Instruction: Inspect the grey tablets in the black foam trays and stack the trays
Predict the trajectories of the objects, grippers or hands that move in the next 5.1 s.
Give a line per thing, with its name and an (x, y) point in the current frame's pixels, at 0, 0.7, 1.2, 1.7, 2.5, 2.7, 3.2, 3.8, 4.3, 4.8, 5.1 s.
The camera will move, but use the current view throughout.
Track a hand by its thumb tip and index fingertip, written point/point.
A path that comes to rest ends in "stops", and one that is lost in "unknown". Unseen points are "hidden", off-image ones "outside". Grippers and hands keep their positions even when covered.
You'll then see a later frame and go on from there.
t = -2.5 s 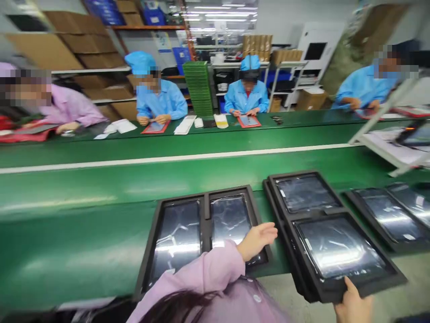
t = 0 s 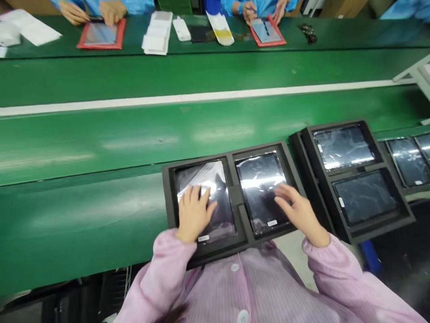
grey tablet with protective film: (205, 201) (205, 201) (205, 201) (205, 201) (205, 201) (205, 201) (205, 201) (190, 212) (196, 230) (198, 189) (222, 216)
grey tablet with protective film: (263, 192) (263, 192) (263, 192) (263, 192) (270, 195) (278, 206) (208, 219) (197, 222) (196, 250) (199, 203) (215, 223)
left hand: (212, 204)/(208, 192) (266, 226)/(260, 228) (234, 206)/(239, 212) (254, 223)/(254, 220) (226, 250)/(228, 236) outside/(140, 302) (169, 226)/(174, 210) (165, 203)/(162, 194) (164, 273)/(172, 232) (156, 199)/(175, 193) (196, 177)/(196, 168)
right hand: (275, 198)/(273, 187) (307, 199)/(301, 189) (304, 195)/(292, 189) unknown

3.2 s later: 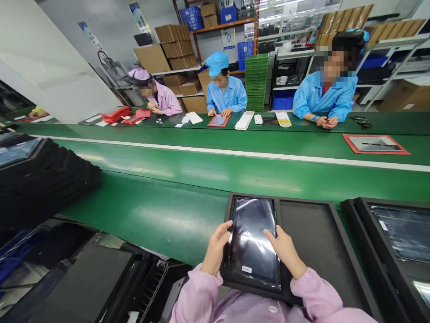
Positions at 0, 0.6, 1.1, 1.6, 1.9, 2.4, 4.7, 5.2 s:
grey tablet with protective film: (233, 235) (244, 228) (258, 229) (253, 213) (266, 243) (260, 240) (259, 232) (267, 240)
grey tablet with protective film: (254, 240) (247, 237) (258, 236) (252, 222) (261, 244) (255, 239) (254, 231) (261, 239)
left hand: (231, 230)/(231, 223) (231, 213)/(227, 209) (236, 244)/(242, 225) (230, 207)/(236, 211) (253, 204)/(251, 200) (254, 198)/(254, 191) (248, 229)/(248, 210) (250, 188)/(260, 184)
right hand: (264, 229)/(270, 233) (260, 228)/(258, 224) (276, 242)/(275, 228) (266, 242)/(265, 236) (260, 244)/(261, 228) (257, 197)/(256, 191) (263, 236)/(262, 215) (260, 194)/(255, 187)

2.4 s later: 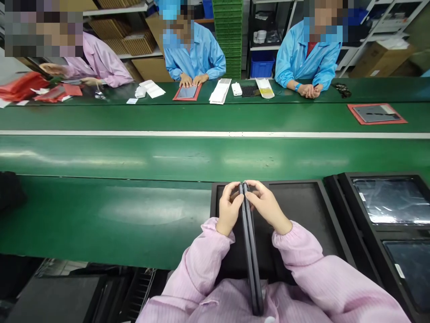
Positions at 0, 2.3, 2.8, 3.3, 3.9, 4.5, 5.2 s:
grey tablet with protective film: (253, 244) (252, 239) (263, 250) (262, 221) outside outside (331, 314)
grey tablet with protective film: (248, 246) (245, 234) (253, 242) (253, 218) (289, 272) (298, 288) hidden
left hand: (241, 195)/(240, 184) (238, 236)/(236, 207) (237, 185)/(248, 177) (238, 177)/(245, 170) (291, 236)/(270, 184) (288, 210)/(276, 184) (297, 277)/(292, 221)
right hand: (245, 193)/(242, 184) (256, 238)/(254, 217) (249, 192)/(241, 181) (250, 183)/(242, 175) (295, 218)/(285, 183) (303, 212)/(284, 186) unknown

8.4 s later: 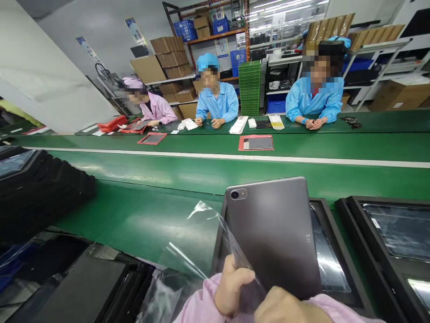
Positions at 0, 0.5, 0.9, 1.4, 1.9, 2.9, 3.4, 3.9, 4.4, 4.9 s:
black foam tray: (282, 256) (282, 256) (282, 256) (267, 244) (365, 260) outside outside outside stops
black foam tray: hidden hidden hidden hidden (242, 240) (242, 240) (242, 240) (242, 240) (274, 253) (280, 259)
grey tablet with protective film: (325, 251) (325, 251) (325, 251) (325, 251) outside (424, 231) (428, 231) stops
grey tablet with protective film: (274, 240) (266, 236) (251, 233) (239, 238) (297, 216) outside outside outside stops
left hand: (250, 274)/(249, 258) (261, 260)/(267, 251) (260, 268)/(256, 239) unknown

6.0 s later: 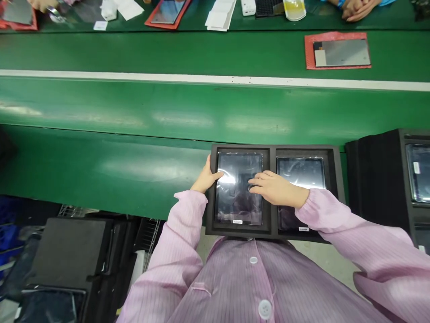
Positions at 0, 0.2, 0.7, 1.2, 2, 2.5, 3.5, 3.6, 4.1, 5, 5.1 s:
grey tablet with protective film: (302, 190) (302, 190) (302, 190) (302, 190) (302, 190) (302, 190) (302, 190) (302, 190) (302, 190) (259, 197) (243, 193)
left hand: (222, 173)/(211, 153) (223, 172)/(214, 153) (223, 173)/(216, 155) (223, 173)/(216, 154) (224, 172)/(217, 153) (241, 199)/(245, 188) (271, 208)/(271, 196) (269, 200)/(268, 177) (267, 194)/(277, 190) (246, 179)/(243, 174) (229, 177)/(227, 171)
right hand: (258, 193)/(248, 192) (265, 205)/(247, 196) (252, 178)/(250, 177) (253, 155)/(253, 155) (249, 146)/(248, 143) (331, 153)/(327, 153) (334, 230)/(317, 218) (320, 222)/(309, 206) (341, 174)/(335, 175) (275, 195)/(278, 200) (260, 193)/(266, 197)

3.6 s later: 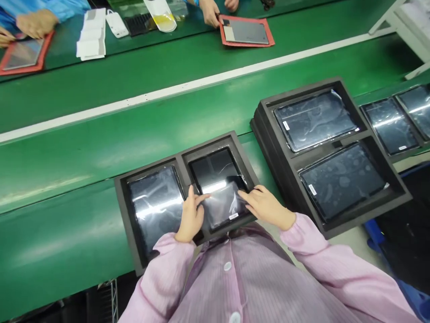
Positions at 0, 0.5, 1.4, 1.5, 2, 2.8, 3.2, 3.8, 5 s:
grey tablet with protective film: (157, 206) (157, 206) (157, 206) (157, 206) (148, 219) (123, 231) (167, 214) (140, 231) (140, 231)
grey tablet with protective film: (219, 187) (219, 187) (179, 211) (165, 215) (154, 226) (132, 239) (157, 217) (137, 235) (138, 233)
left hand: (199, 206)/(188, 185) (193, 202)/(204, 193) (150, 203)/(154, 196) (141, 207)/(143, 199) (130, 215)/(115, 203) (95, 253)/(103, 237) (123, 186)/(146, 184) (119, 183)/(124, 168) (124, 204)/(126, 176)
right hand: (247, 204)/(235, 194) (241, 155)/(238, 158) (198, 200)/(204, 204) (186, 204)/(191, 207) (146, 213)/(160, 201) (141, 235)/(155, 208) (152, 220)/(164, 188) (121, 180)/(124, 167) (132, 201)/(134, 167)

